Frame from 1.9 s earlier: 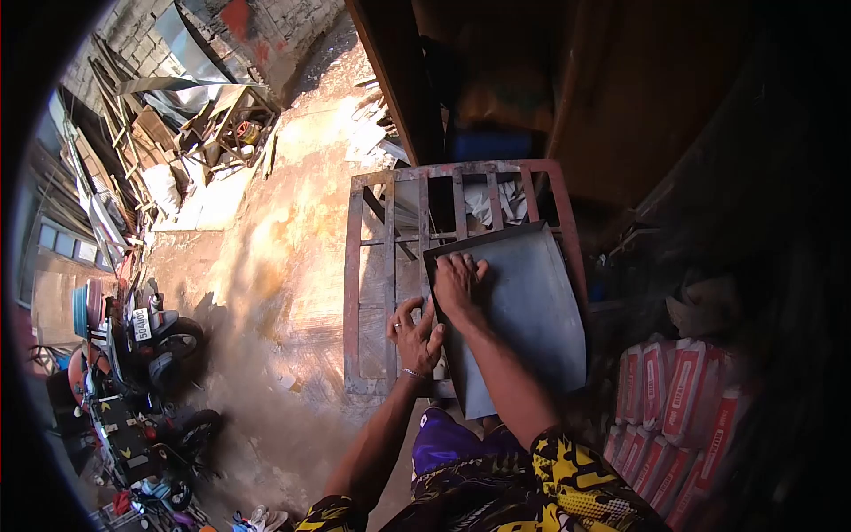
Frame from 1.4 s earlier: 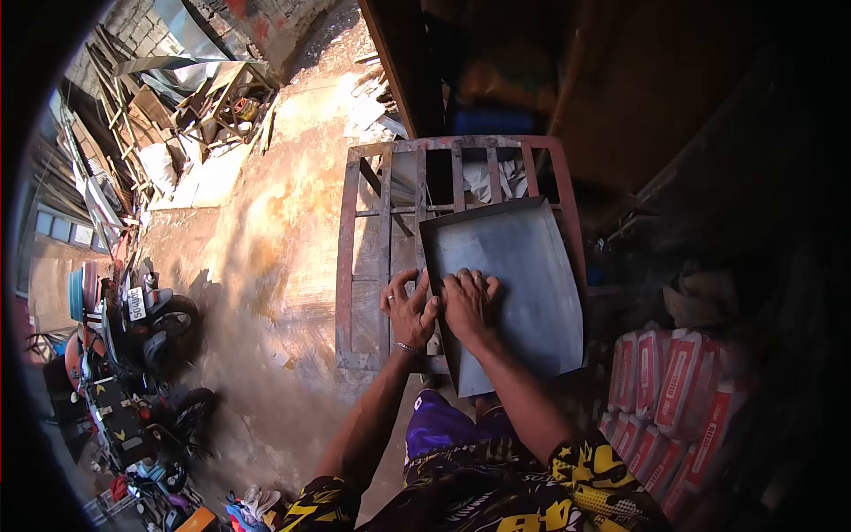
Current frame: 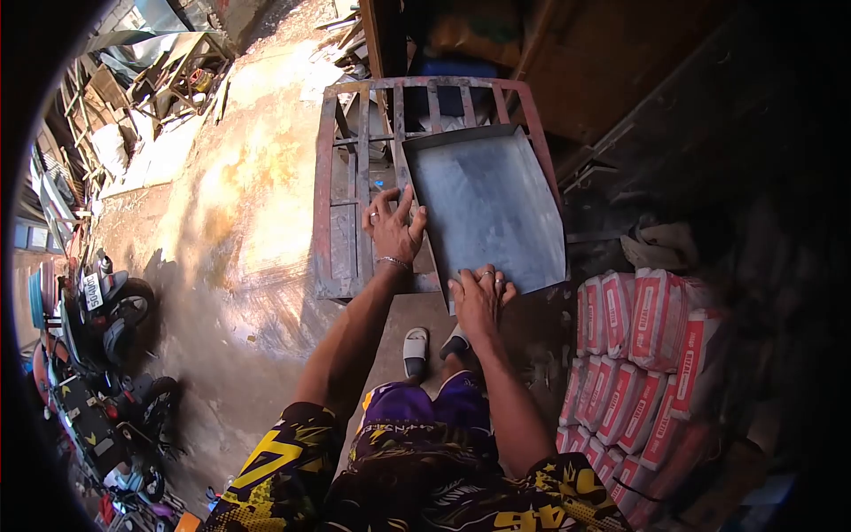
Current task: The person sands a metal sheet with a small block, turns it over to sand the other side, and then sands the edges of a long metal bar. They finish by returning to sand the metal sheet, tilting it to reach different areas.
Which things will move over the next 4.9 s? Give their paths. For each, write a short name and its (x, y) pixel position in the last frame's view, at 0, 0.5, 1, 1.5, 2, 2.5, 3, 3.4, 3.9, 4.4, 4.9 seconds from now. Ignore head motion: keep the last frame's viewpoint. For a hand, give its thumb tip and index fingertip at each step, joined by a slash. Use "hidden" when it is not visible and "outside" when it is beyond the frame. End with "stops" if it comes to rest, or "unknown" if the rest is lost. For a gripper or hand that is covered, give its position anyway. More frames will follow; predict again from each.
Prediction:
right hand: (454, 288)/(461, 283) (459, 296)/(470, 291) (468, 295)/(480, 287) (482, 277)/(495, 270) (446, 275)/(456, 268) (447, 268)/(455, 259) (427, 209)/(431, 201) (415, 160)/(419, 157) (426, 191)/(428, 188) (439, 226)/(439, 222) (419, 172)/(421, 169)

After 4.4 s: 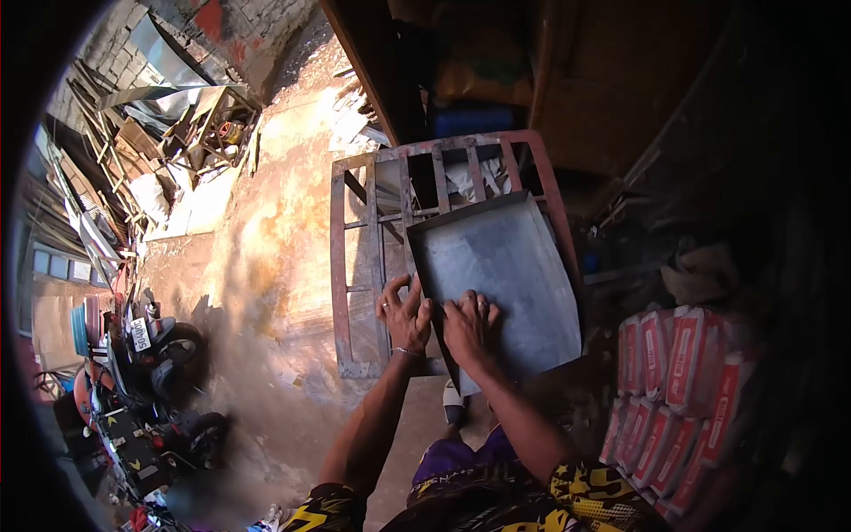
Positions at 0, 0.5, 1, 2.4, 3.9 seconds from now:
right hand: (448, 313)/(448, 308) (427, 257)/(430, 251) (418, 241)/(420, 239) (459, 377)/(464, 372) (479, 317)/(497, 305)

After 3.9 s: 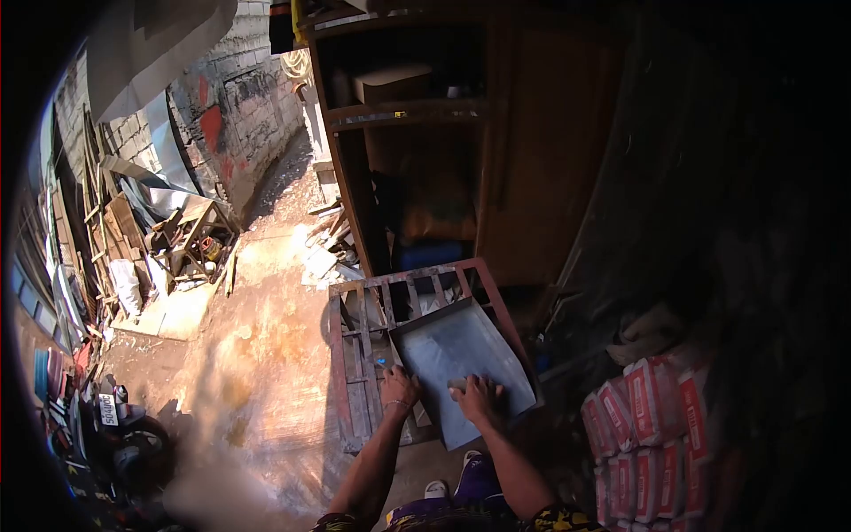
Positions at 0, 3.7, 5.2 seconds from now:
gray sheet-metal tray with folded edges: (461, 364) (421, 327) (437, 349)
left hand: (414, 375)/(401, 373) (371, 365)/(363, 368) (406, 376)/(383, 361)
right hand: (454, 390)/(467, 382) (444, 74)/(445, 63) (423, 407)/(416, 384)

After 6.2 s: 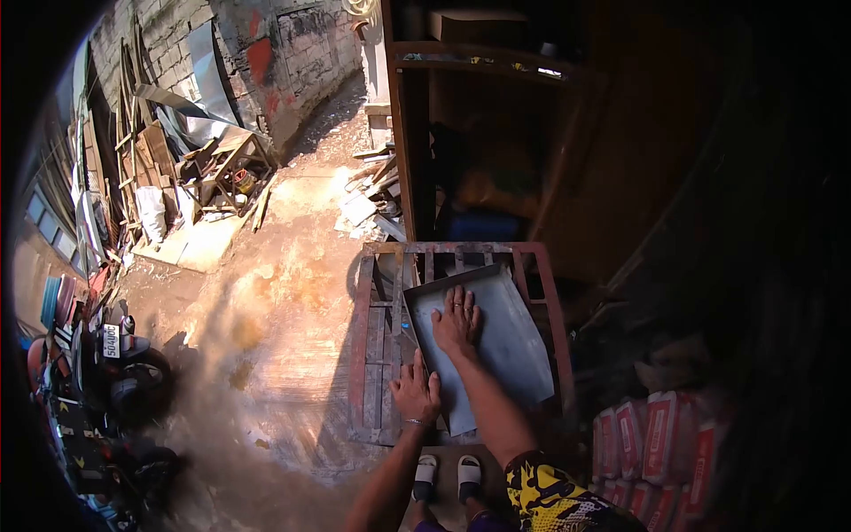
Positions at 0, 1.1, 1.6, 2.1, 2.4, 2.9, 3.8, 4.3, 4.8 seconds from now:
gray sheet-metal tray with folded edges: (481, 346) (483, 342) (489, 356) (511, 355) (575, 313) (503, 350) (487, 346) (509, 347) (548, 329)
small brown sandpaper pad: hidden hidden (533, 390) (612, 468) (613, 464) (607, 479) (595, 506) (602, 499) (589, 509)
left hand: (434, 376)/(416, 349) (436, 375)/(419, 349) (443, 396)/(435, 354) (476, 400)/(481, 380) (609, 308)/(578, 298) (469, 313)/(470, 315) (449, 314)/(449, 316) (483, 304)/(488, 301) (599, 322)/(593, 293)
right hand: (431, 313)/(444, 290) (454, 370)/(467, 341) (544, 397)/(540, 392) (619, 478)/(617, 470) (612, 475)/(620, 465) (596, 512)/(597, 503) (602, 508)/(602, 500) (606, 504)/(606, 499) (599, 513)/(600, 508)

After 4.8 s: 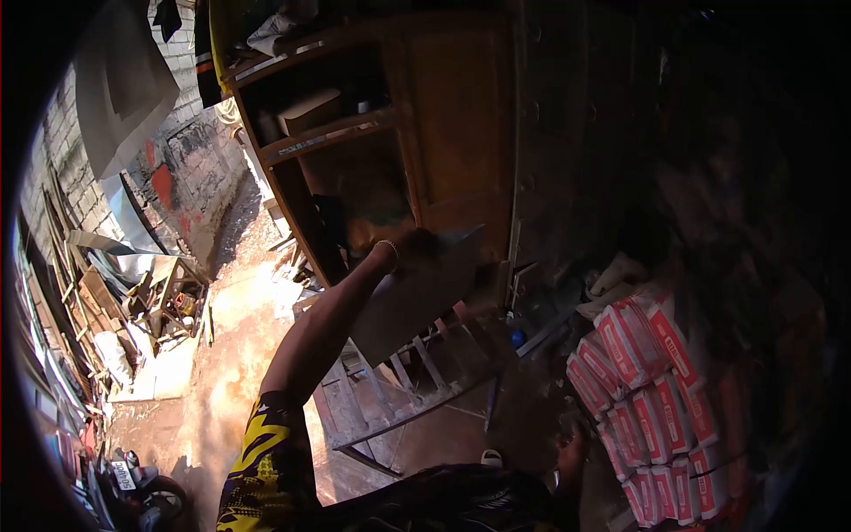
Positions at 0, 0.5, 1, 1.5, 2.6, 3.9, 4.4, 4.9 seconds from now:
gray sheet-metal tray with folded edges: (418, 293) (417, 324) (421, 321) (417, 324) (411, 321) (408, 324) (407, 326) (414, 312)
small brown sandpaper pad: (565, 424) (562, 405) (544, 390) (517, 320) (438, 269) (441, 256) (440, 260) (415, 307)
left hand: (437, 266)/(430, 252) (429, 293)/(428, 284) (391, 326)/(398, 309) (395, 375)/(347, 322) (396, 375)/(361, 335) (393, 374)/(375, 346) stops
right hand: (576, 423)/(576, 420) (570, 408)/(571, 403) (551, 390)/(551, 386) (523, 321)/(524, 316) (422, 289)/(417, 279) (428, 270)/(420, 266) (429, 274)/(422, 269) (412, 317)/(405, 311)

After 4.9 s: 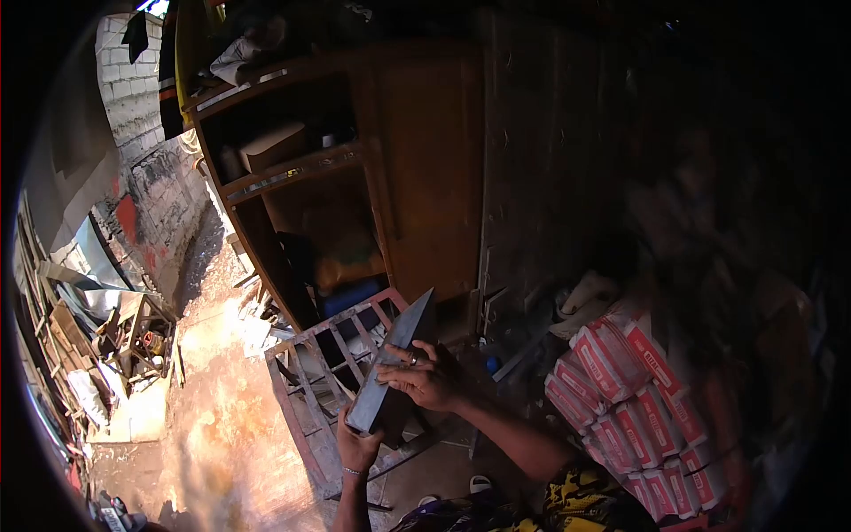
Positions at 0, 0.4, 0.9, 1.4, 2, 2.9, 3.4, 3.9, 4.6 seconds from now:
small brown sandpaper pad: (398, 362) (475, 309) (401, 393) (422, 336) (405, 366) (424, 283) (392, 362) (407, 310) (385, 343)
left hand: (380, 429)/(360, 407) (384, 418)/(362, 409) (413, 425)/(394, 411) (416, 426)/(398, 410) (417, 423)/(395, 407) (406, 427)/(389, 412) (404, 428)/(390, 414) (400, 428)/(382, 408) (388, 425)/(371, 406)
right hand: (397, 372)/(388, 366) (484, 307)/(474, 299) (396, 407)/(387, 396) (412, 356)/(405, 349) (408, 373)/(398, 368) (410, 301)/(406, 297) (390, 368)/(384, 366) (391, 333)/(387, 328) (376, 366)/(370, 361)

